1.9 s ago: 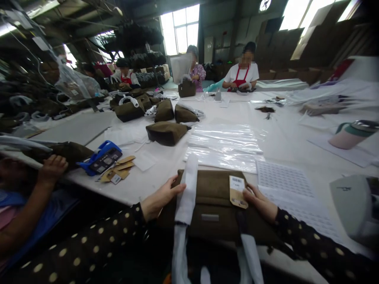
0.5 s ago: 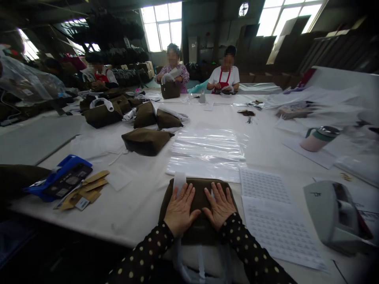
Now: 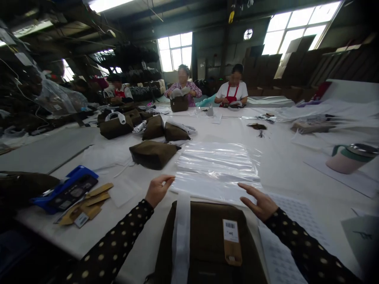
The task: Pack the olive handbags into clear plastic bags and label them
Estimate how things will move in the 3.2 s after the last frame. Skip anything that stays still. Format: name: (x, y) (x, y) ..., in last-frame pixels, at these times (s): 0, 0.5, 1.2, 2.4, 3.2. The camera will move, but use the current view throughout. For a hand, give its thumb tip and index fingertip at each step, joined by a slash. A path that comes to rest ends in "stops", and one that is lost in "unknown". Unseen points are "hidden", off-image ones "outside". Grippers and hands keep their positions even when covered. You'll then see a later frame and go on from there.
left hand: (174, 181)/(176, 180) (201, 174)/(202, 168) (212, 144)/(212, 144) (184, 168)/(187, 169) (194, 168)/(189, 170)
right hand: (242, 199)/(237, 185) (226, 201)/(221, 191) (226, 202)/(221, 190) (250, 178)/(244, 180) (229, 178)/(236, 175)

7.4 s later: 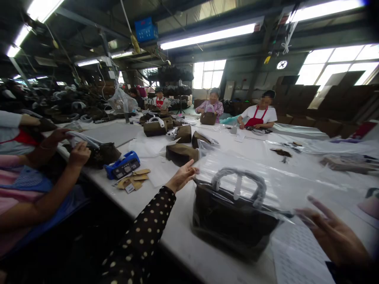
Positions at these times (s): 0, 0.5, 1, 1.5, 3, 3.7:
olive handbag: (232, 219) (234, 218) (228, 196) (223, 214) (219, 208) (219, 208)
clear plastic bag: (237, 207) (240, 205) (232, 201) (220, 232) (214, 226) (214, 226)
left hand: (193, 171)/(194, 161) (201, 152)/(204, 159) (192, 188)/(190, 197) (179, 200)/(179, 209) (296, 250)/(292, 241) (306, 258)/(302, 238)
right hand: (314, 210)/(306, 198) (309, 183)/(321, 193) (286, 231)/(296, 244) outside (311, 265)/(307, 259) (313, 252)/(312, 251)

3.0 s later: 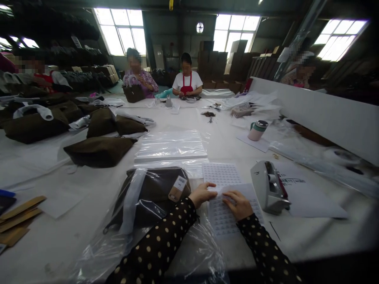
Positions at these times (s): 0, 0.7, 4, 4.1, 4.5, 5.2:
olive handbag: (153, 197) (153, 197) (112, 241) (136, 211) (126, 161) (155, 192)
clear plastic bag: (153, 217) (153, 217) (131, 208) (145, 190) (149, 162) (166, 209)
left hand: (216, 193)/(215, 187) (214, 205)/(213, 189) outside/(10, 182) (14, 142)/(37, 151) outside/(14, 185) (71, 282)/(79, 283)

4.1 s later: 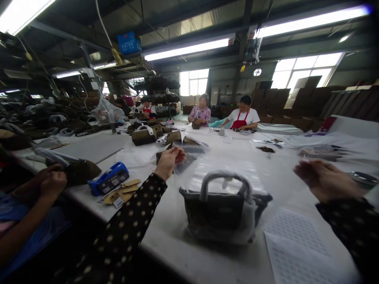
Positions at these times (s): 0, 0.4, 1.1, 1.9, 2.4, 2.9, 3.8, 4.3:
olive handbag: (222, 211) (226, 171) (221, 206) (221, 212) (222, 207) (221, 206) (219, 203) (220, 207)
clear plastic bag: (226, 199) (232, 177) (222, 229) (224, 234) (223, 226) (221, 223) (223, 223) (225, 229)
left hand: (178, 148)/(181, 154) (174, 162)/(175, 167) (170, 241)/(171, 247) (217, 233)/(217, 218) (222, 237)/(218, 219) (222, 238)/(219, 219) (220, 241)/(218, 220) (221, 254)/(218, 233)
right hand: (303, 158)/(306, 160) (323, 197)/(323, 199) outside/(210, 280) outside outside outside (212, 217)/(214, 213) (278, 265)/(262, 269)

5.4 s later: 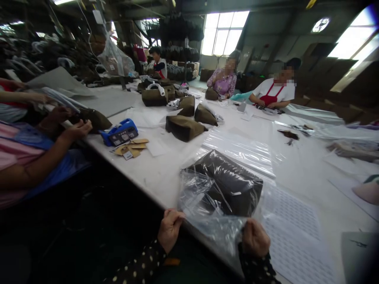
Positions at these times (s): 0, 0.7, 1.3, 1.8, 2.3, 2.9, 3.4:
olive handbag: (225, 185) (220, 187) (223, 186) (222, 187) (218, 180) (219, 181) (222, 186)
clear plastic bag: (220, 197) (216, 192) (217, 190) (218, 193) (217, 186) (217, 187) (217, 191)
left hand: (183, 217)/(187, 221) (209, 222)/(213, 207) (215, 206)/(215, 189) (214, 203)/(215, 187) (215, 201)/(215, 184) (216, 200)/(214, 183) (214, 203)/(210, 183)
right hand: (244, 219)/(241, 225) (236, 222)/(239, 230) (247, 224)/(252, 225) (276, 242)/(279, 231) outside outside unknown

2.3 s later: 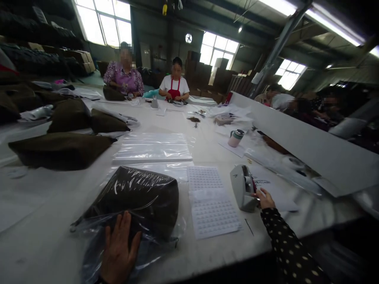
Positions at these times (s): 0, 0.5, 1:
olive handbag: (135, 204) (137, 205) (138, 211)
left hand: (137, 233)/(129, 215) (138, 232)/(126, 215) (137, 237)/(119, 221)
right hand: (255, 189)/(260, 189) (256, 207)/(263, 215) unknown

